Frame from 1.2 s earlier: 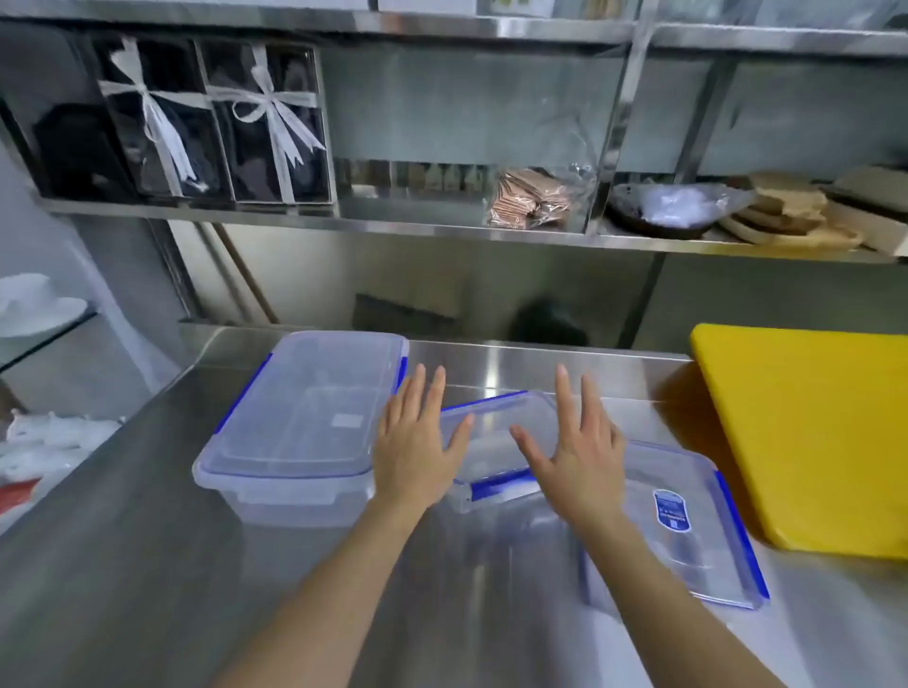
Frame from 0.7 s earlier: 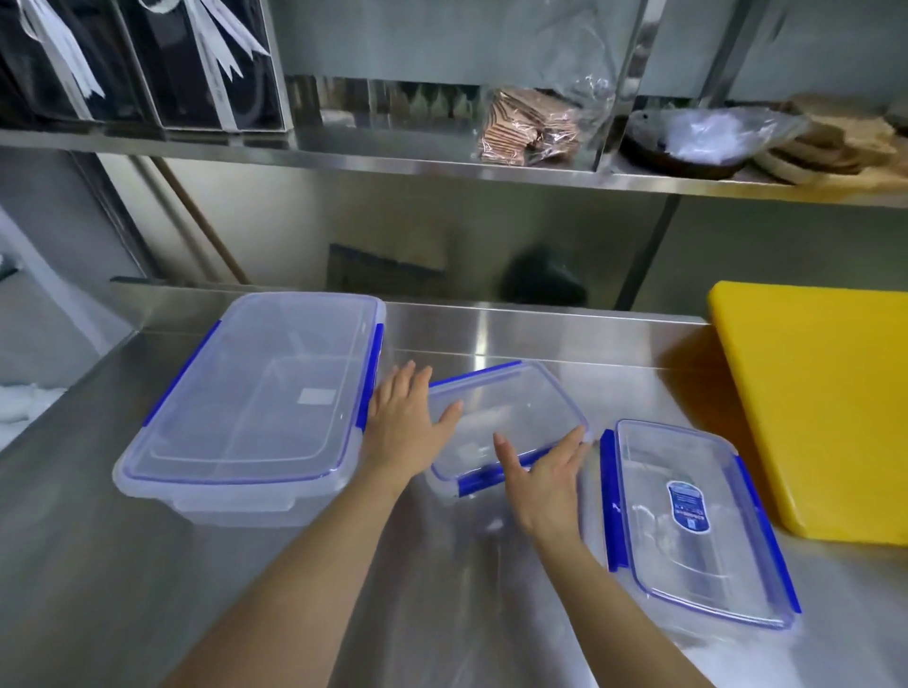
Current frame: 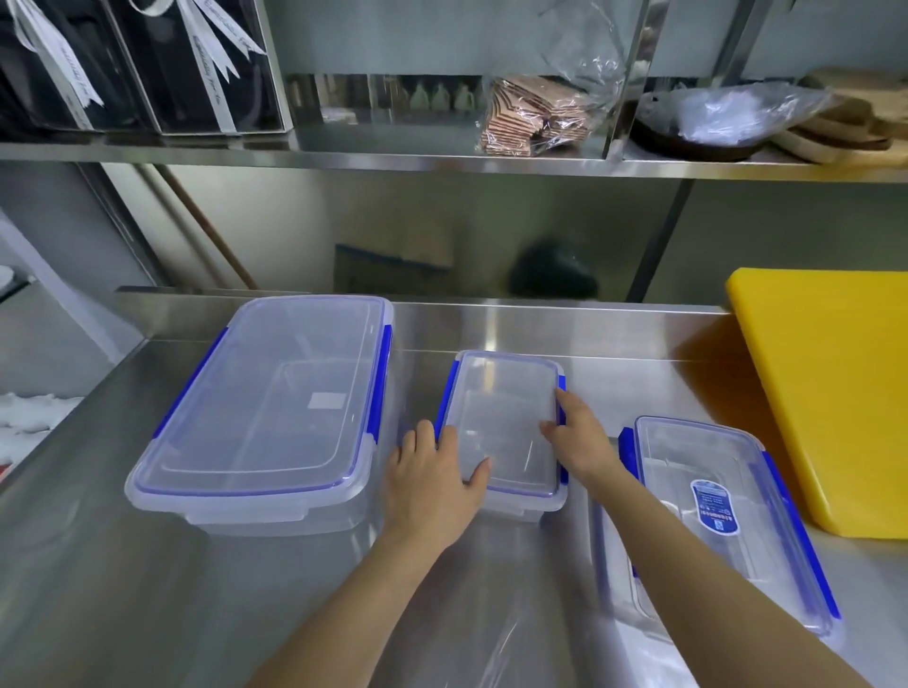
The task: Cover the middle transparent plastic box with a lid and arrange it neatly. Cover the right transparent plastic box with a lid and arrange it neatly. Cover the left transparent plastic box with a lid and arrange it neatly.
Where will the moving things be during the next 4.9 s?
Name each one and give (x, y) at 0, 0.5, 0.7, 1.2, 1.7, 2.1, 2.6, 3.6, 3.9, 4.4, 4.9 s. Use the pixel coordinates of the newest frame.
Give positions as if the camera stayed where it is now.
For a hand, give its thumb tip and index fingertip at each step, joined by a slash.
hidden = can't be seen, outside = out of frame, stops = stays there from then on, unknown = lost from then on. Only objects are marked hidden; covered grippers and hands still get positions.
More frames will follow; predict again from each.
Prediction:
small clear plastic box with blue clips: (504, 430) (507, 412) (502, 382) stops
clear plastic box with blue label on lid: (719, 522) (719, 522) (719, 522) (719, 522) (714, 522) (727, 517) (695, 461) (656, 388) stops
large clear plastic box with blue clips: (272, 404) (272, 404) (272, 404) (272, 404) (272, 404) (272, 404) (272, 404) (272, 404) (272, 404) (302, 405) (278, 407)
left hand: (489, 453)/(448, 436) (512, 476)/(478, 410) (499, 435)/(482, 383) (595, 446)/(577, 411) (689, 524)/(648, 476) (756, 566)/(654, 451) (696, 549)/(676, 461) (431, 314)/(429, 325) (236, 353)/(185, 341) (252, 388)/(212, 371) (400, 320)/(393, 309)
right hand: (546, 418)/(549, 388) (537, 500)/(529, 397) (542, 449)/(535, 379) (633, 411)/(651, 380) (733, 520)/(760, 493) (731, 571)/(755, 458) (712, 558)/(718, 444) (546, 361)/(549, 349) (386, 381)/(415, 374) (334, 429)/(368, 396) (497, 358)/(508, 347)

